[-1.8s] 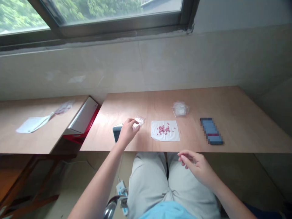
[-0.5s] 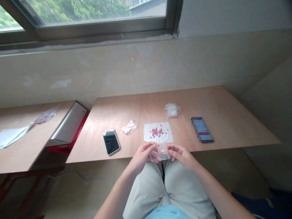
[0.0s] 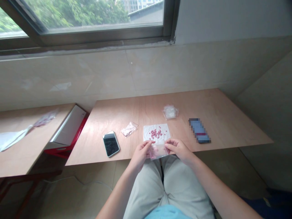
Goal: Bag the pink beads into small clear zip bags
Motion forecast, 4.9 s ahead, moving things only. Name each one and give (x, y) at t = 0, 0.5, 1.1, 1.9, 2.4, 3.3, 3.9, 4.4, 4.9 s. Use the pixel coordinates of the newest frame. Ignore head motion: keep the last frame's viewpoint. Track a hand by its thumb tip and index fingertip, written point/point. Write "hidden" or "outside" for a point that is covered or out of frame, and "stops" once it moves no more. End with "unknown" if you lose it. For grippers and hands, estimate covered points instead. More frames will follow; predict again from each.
small clear zip bag: (158, 151) (161, 157) (161, 159) (160, 157) (161, 157) (159, 155) (159, 155) (158, 153) (143, 135)
left hand: (152, 142)/(155, 143) (161, 152)/(160, 157) (161, 151)/(161, 160) (160, 153)/(160, 159) (159, 158)/(158, 162) (166, 159)/(161, 145) (161, 152)/(164, 149) (160, 150)/(161, 148) (148, 137)/(146, 132)
right hand: (165, 146)/(166, 148) (161, 152)/(162, 152) (161, 156)/(161, 153) (160, 155)/(162, 160) (163, 156)/(164, 159) (168, 152)/(164, 155) (165, 152)/(164, 154) (164, 152)/(164, 150) (166, 133)/(166, 127)

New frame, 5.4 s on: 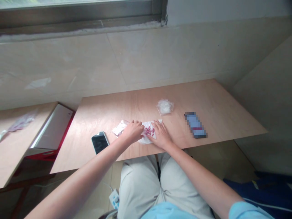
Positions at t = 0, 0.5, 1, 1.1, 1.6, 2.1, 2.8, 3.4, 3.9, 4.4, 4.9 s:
small clear zip bag: (142, 129) (143, 129) (135, 122) (133, 122) (146, 130) (163, 107) hidden hidden hidden hidden hidden
small clear zip bag: hidden hidden hidden hidden (118, 129) (120, 128) (122, 127) (118, 128) (155, 164) (157, 153) (157, 155)
left hand: (143, 135)/(142, 132) (144, 134)/(144, 131) (138, 117)/(141, 118) (132, 114)/(139, 117) unknown
right hand: (149, 135)/(151, 123) (148, 135)/(151, 124) (154, 130)/(155, 122) (154, 130)/(154, 123) (153, 130)/(151, 128) (166, 105)/(167, 104) (174, 125)/(174, 124) (172, 139)/(171, 138) (164, 155)/(161, 155) (167, 146)/(164, 147) (162, 155)/(162, 156)

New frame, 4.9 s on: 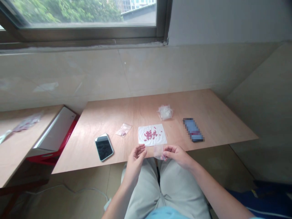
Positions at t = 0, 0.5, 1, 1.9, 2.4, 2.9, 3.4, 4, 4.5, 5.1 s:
small clear zip bag: (159, 153) (158, 162) (159, 160) (158, 159) (160, 160) (158, 162) (153, 157) (142, 136) (144, 132) (138, 128)
left hand: (148, 150)/(146, 146) (160, 158)/(158, 167) (158, 158)/(159, 165) (159, 163)/(159, 168) (157, 162)/(158, 156) (165, 167)/(162, 154) (157, 157)/(155, 149) (143, 139)/(143, 135) (144, 135)/(144, 132) (139, 122)/(145, 122)
right hand: (163, 153)/(163, 155) (159, 165)/(160, 165) (159, 161)/(160, 164) (160, 163)/(160, 166) (162, 159)/(164, 162) (162, 160)/(166, 163) (163, 152)/(166, 157) (157, 134)/(154, 124) (154, 136)/(153, 126) (162, 129)/(161, 123)

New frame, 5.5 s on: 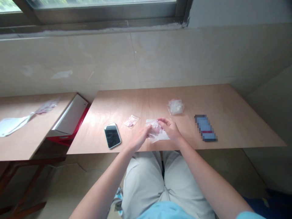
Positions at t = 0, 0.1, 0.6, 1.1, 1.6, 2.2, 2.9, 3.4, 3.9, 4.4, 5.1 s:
small clear zip bag: (155, 128) (154, 130) (173, 106) (174, 106) hidden hidden hidden hidden hidden hidden hidden
small clear zip bag: (131, 122) (131, 122) (134, 119) (136, 120) (162, 138) (167, 158) (164, 154) (164, 157) stops
left hand: (151, 125)/(157, 130) (153, 126)/(159, 134) (135, 121)/(134, 117) (133, 118)/(134, 120) (159, 133)/(160, 135) (169, 154)/(167, 159) (168, 156)/(168, 163) (163, 157)/(161, 165) (173, 167)/(170, 146) (173, 164)/(168, 146) (169, 161)/(169, 147)
right hand: (161, 122)/(159, 121) (156, 123)/(155, 123) (178, 101)/(177, 101) (182, 114)/(181, 111) (171, 139)/(168, 138) (167, 156)/(167, 157) (165, 158)/(168, 160) (169, 157)/(170, 160) (170, 158)/(172, 161) (171, 154)/(174, 160) (166, 158)/(165, 159)

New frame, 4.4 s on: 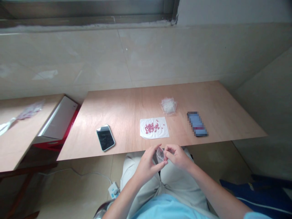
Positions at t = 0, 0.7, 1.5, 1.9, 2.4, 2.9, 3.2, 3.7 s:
small clear zip bag: (160, 155) (160, 155) (159, 154) (158, 151) (140, 130) (141, 124) (141, 122) (135, 120)
left hand: (167, 162)/(162, 146) (162, 159)/(162, 146) (162, 158)/(164, 152) (162, 157)/(162, 148) (139, 134)/(140, 128) (139, 127)/(142, 124) (140, 124)/(143, 121) (135, 117)/(143, 117)
right hand: (165, 153)/(167, 158) (159, 157)/(159, 158) (161, 157)/(157, 151) (164, 152)/(162, 150) (160, 127)/(159, 120) (152, 127)/(152, 118) (153, 126)/(153, 118) (160, 121)/(158, 120)

